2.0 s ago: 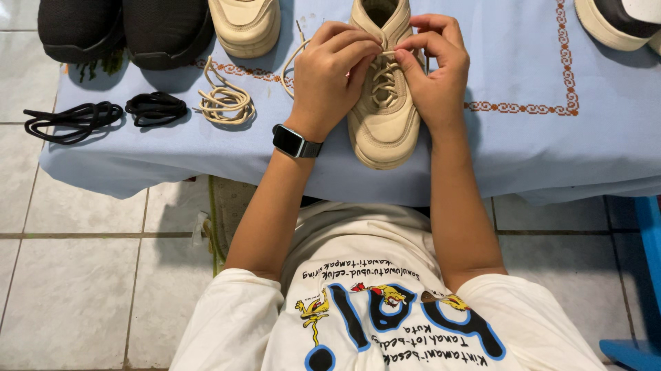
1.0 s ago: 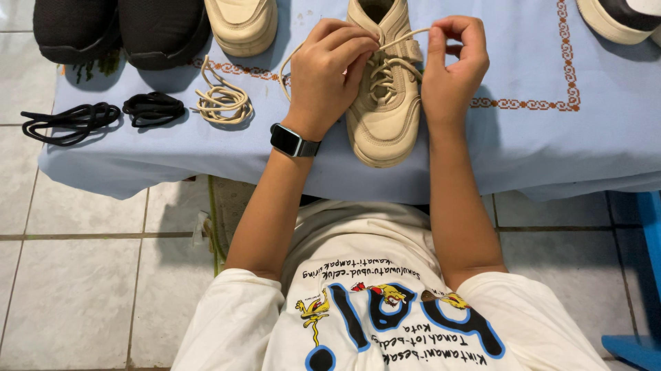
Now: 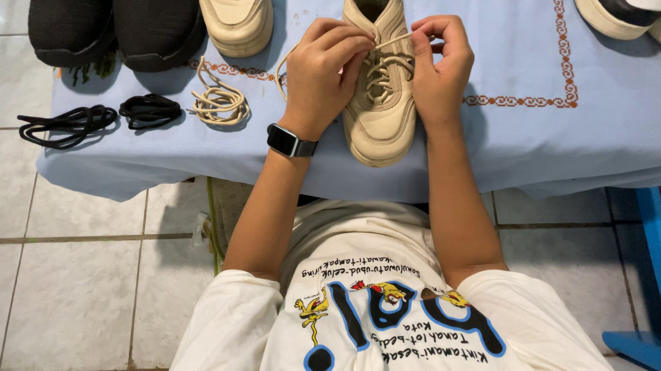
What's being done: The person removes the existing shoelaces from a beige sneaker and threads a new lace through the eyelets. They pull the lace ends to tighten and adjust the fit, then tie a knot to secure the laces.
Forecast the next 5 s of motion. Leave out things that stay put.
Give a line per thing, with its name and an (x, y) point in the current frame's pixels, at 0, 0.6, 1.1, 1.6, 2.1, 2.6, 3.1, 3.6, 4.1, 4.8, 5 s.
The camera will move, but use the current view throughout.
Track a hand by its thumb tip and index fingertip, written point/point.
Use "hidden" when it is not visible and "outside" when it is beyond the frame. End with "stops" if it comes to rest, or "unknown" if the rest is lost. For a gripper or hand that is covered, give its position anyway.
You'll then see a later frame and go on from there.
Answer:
right hand: (413, 30)/(418, 33) (390, 47)/(396, 43) (419, 29)/(423, 32) (413, 38)/(423, 25) (393, 49)/(395, 44) (414, 38)/(415, 40) (390, 51)/(392, 38) (408, 41)/(411, 39) (419, 37)/(422, 36) (387, 54)/(394, 25) (389, 50)/(392, 42)

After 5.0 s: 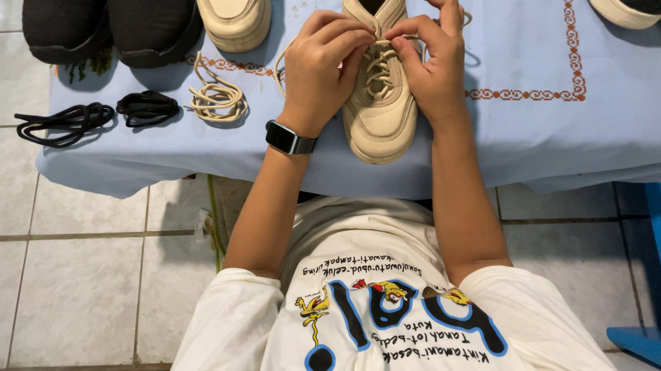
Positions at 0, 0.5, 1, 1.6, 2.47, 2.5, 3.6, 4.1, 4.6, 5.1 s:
left hand: (366, 43)/(369, 36) (366, 43)/(369, 37) (366, 43)/(369, 37) (366, 41)/(369, 36) (365, 46)/(365, 41) (366, 47)/(365, 43) (373, 61)/(368, 56) (378, 65)/(370, 59) (378, 62)/(373, 59) (365, 62)/(360, 58)
right hand: (389, 42)/(393, 33) (391, 41)/(395, 33) (419, 26)/(418, 24) (452, 23)/(454, 13) (448, 38)/(436, 32) (443, 40)/(430, 35) (390, 63)/(381, 55) (395, 58)/(393, 55) (395, 53)/(394, 56) (392, 52)/(395, 54)

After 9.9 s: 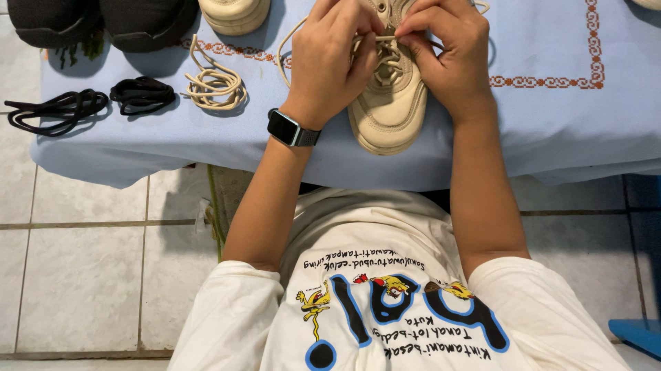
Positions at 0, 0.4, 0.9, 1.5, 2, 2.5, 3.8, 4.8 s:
left hand: (370, 38)/(369, 30) (385, 39)/(373, 32) (375, 26)/(368, 26) (386, 36)/(368, 36) (383, 45)/(368, 45) (369, 43)/(364, 36) (366, 45)/(363, 39) (372, 25)/(366, 27)

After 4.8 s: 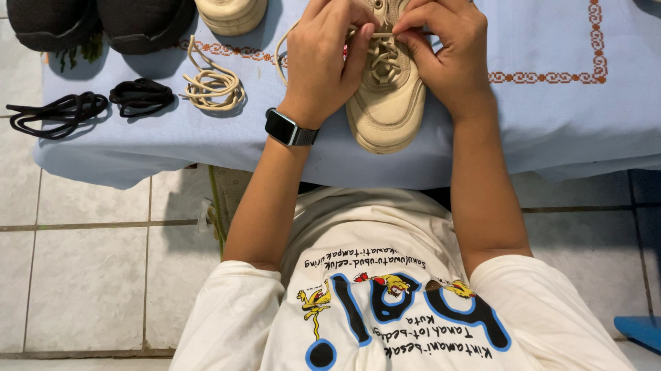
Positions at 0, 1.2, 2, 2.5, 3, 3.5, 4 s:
left hand: (369, 21)/(363, 23) (374, 40)/(372, 31) (371, 38)/(363, 28) (379, 43)/(375, 26) (363, 37)/(360, 32) (383, 50)/(376, 35) (380, 42)/(376, 34)

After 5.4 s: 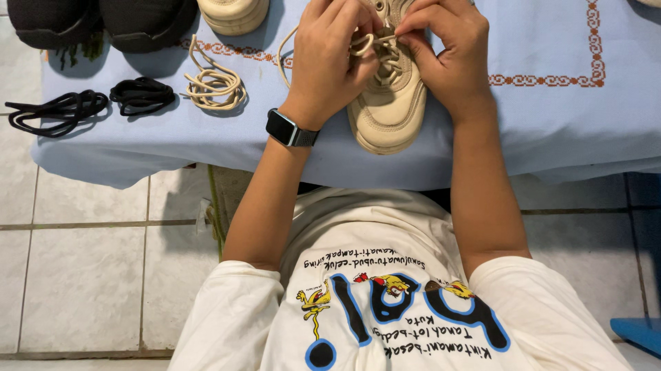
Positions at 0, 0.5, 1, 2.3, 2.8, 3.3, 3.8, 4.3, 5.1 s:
left hand: (371, 45)/(367, 29) (380, 43)/(373, 39) (365, 44)/(363, 28) (379, 38)/(369, 36) (362, 39)/(365, 33) (383, 43)/(368, 39) (362, 34)/(368, 33) (395, 52)/(369, 43) (370, 28)/(369, 28)

